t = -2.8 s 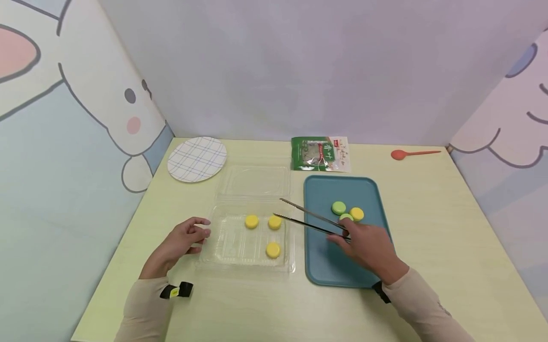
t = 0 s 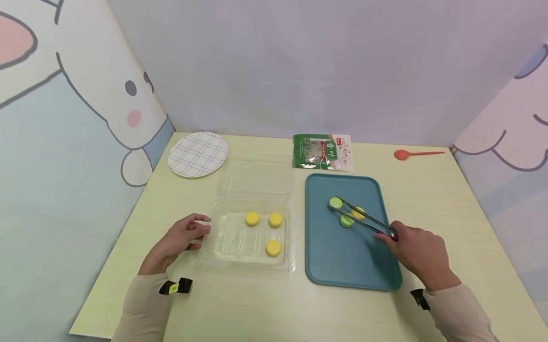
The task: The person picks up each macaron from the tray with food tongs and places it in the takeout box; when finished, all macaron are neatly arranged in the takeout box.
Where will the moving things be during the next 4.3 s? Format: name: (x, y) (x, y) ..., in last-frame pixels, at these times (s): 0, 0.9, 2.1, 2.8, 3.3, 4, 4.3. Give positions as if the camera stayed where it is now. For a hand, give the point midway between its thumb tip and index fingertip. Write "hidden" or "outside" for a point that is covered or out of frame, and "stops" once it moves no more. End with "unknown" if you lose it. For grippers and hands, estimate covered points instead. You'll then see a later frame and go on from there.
metal food tongs: (366, 219) (359, 216) (330, 218) (301, 229) (289, 239) (282, 243) (281, 243)
green macaron: (336, 203) (327, 199) (292, 203) (266, 222) (255, 234) (249, 241) (250, 242)
right hand: (388, 242) (385, 242) (354, 238) (327, 248) (312, 253) (303, 256) (303, 256)

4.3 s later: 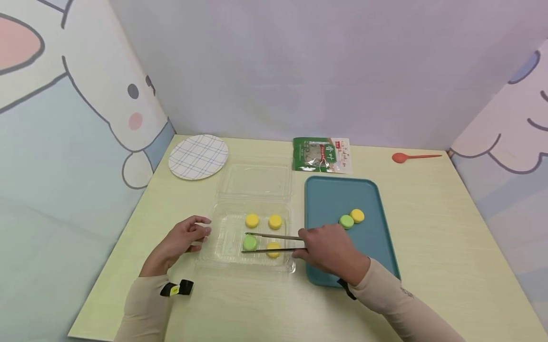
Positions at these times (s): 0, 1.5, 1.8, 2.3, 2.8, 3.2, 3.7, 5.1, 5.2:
metal food tongs: (281, 243) (309, 224) (325, 221) (345, 222) (365, 225) (377, 230) (386, 233) stops
right hand: (303, 257) (331, 243) (346, 239) (367, 242) (385, 250) (397, 256) (407, 259) stops

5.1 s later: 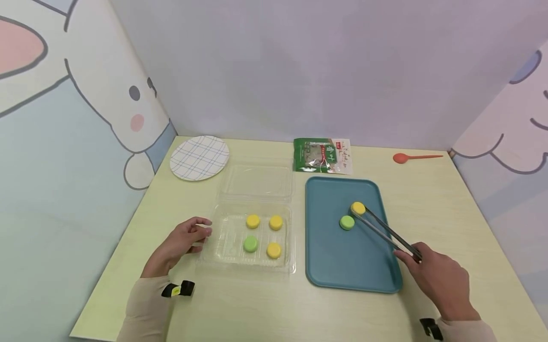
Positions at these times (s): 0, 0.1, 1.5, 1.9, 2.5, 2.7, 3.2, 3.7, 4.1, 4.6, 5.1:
metal food tongs: (387, 234) (386, 233) (332, 221) (314, 221) (286, 224) (278, 224) (269, 222) (266, 221) (267, 222) (271, 223) (288, 225)
yellow macaron: (358, 208) (356, 207) (298, 202) (279, 205) (250, 215) (244, 217) (236, 218) stops
right hand: (409, 260) (407, 257) (352, 241) (336, 240) (308, 239) (299, 239) (285, 235) (280, 234) (283, 235) (293, 238) (310, 241)

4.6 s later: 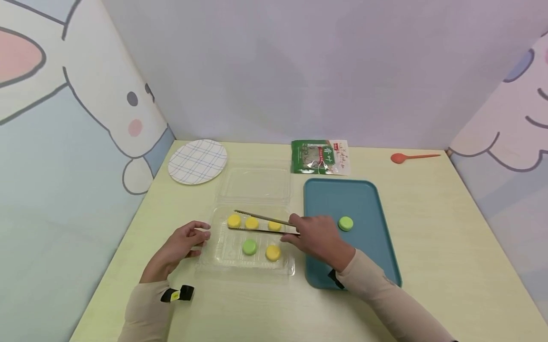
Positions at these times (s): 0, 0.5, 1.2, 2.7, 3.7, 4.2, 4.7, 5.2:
metal food tongs: (269, 225) (285, 226) (316, 227) (376, 240) (379, 245) (371, 240) (362, 236) (341, 231)
green macaron: (345, 223) (345, 223) (345, 223) (345, 223) (345, 221) (336, 218) (325, 214) (306, 211)
right hand: (291, 240) (307, 242) (338, 247) (397, 268) (400, 273) (390, 264) (380, 260) (364, 253)

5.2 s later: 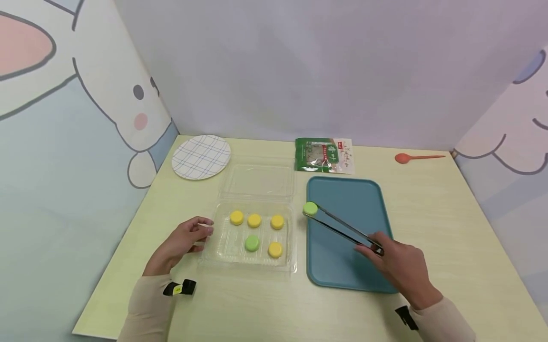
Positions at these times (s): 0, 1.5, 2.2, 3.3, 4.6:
metal food tongs: (345, 230) (281, 235) (267, 240) (267, 238) (323, 222)
green macaron: (310, 209) (244, 226) (233, 237) (232, 242) (232, 242)
right hand: (368, 252) (304, 252) (285, 253) (286, 251) (344, 242)

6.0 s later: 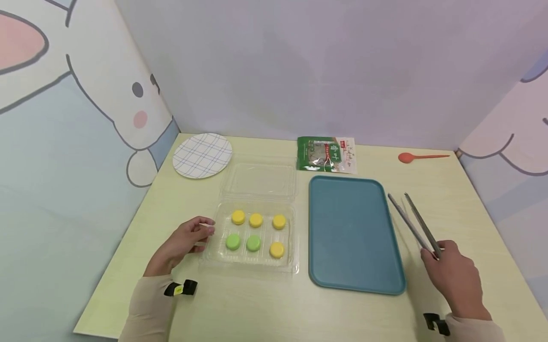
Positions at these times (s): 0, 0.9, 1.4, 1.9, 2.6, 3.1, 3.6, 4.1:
metal food tongs: (418, 226) (421, 238) stops
clear plastic hinged takeout box: (256, 218) (256, 218) (256, 218) (256, 218) (256, 216) (258, 203) (258, 212) (258, 221)
left hand: (211, 229) (211, 229) (207, 213) (215, 186) (218, 177) (216, 174) (215, 186) (209, 196)
right hand: (439, 249) (424, 265) unknown

